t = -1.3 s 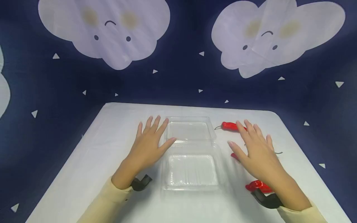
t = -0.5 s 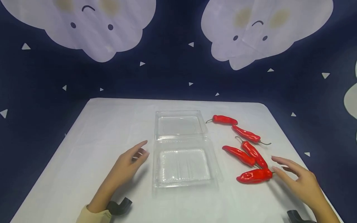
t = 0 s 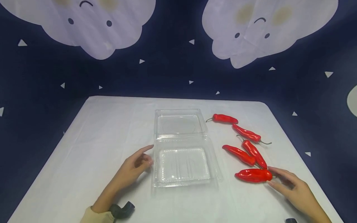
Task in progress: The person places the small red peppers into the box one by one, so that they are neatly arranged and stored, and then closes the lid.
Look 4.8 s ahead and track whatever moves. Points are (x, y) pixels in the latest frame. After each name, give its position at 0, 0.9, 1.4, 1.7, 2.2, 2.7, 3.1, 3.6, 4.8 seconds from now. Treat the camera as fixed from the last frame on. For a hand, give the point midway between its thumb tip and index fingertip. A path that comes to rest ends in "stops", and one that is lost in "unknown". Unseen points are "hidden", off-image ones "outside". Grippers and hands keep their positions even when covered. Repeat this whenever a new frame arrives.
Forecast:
red chili pepper: (254, 175) (249, 170) (248, 169) (245, 161) (206, 152) (182, 152) stops
right hand: (269, 176) (258, 179) (258, 178) (257, 170) (220, 157) (194, 155) (190, 158) (194, 151) (246, 155)

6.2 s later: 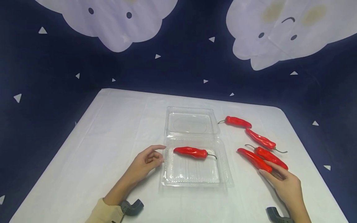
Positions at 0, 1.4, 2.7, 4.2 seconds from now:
red chili pepper: (255, 160) (213, 152) (193, 159) (192, 161)
right hand: (264, 167) (224, 157) (204, 162) (286, 159)

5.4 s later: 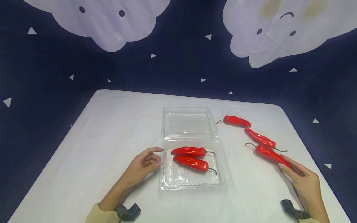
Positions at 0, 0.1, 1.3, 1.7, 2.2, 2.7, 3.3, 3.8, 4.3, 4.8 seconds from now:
red chili pepper: (273, 155) (273, 155) (221, 154) (196, 166) (195, 172) (199, 178) stops
right hand: (284, 161) (284, 161) (231, 157) (206, 169) (203, 173) (218, 163) (283, 138) (273, 141) (269, 142) (270, 142)

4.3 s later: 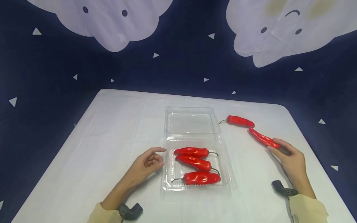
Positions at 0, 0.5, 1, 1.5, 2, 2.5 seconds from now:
red chili pepper: (264, 139) (265, 138) (242, 133) (200, 152) (196, 156) (196, 155)
right hand: (273, 143) (274, 143) (254, 139) (212, 154) (205, 158) (224, 147)

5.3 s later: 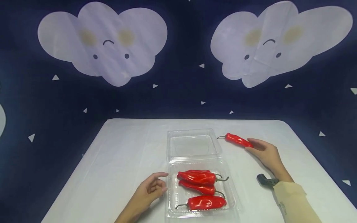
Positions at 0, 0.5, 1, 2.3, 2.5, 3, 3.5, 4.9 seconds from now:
red chili pepper: (239, 141) (239, 139) (237, 135) (201, 193) (202, 194) stops
right hand: (249, 144) (249, 144) (250, 143) (214, 194) (212, 195) (222, 179) (228, 147) (232, 155)

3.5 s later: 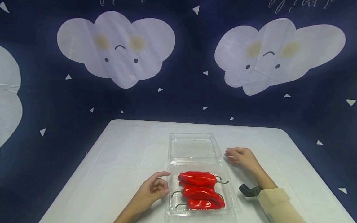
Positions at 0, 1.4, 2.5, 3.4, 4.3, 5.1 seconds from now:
clear plastic clamshell box: (196, 172) (201, 170) (201, 188) stops
left hand: (170, 182) (170, 181) (168, 178) (167, 177) (168, 196) (168, 197)
right hand: (227, 151) (231, 158) (234, 178) (238, 202) stops

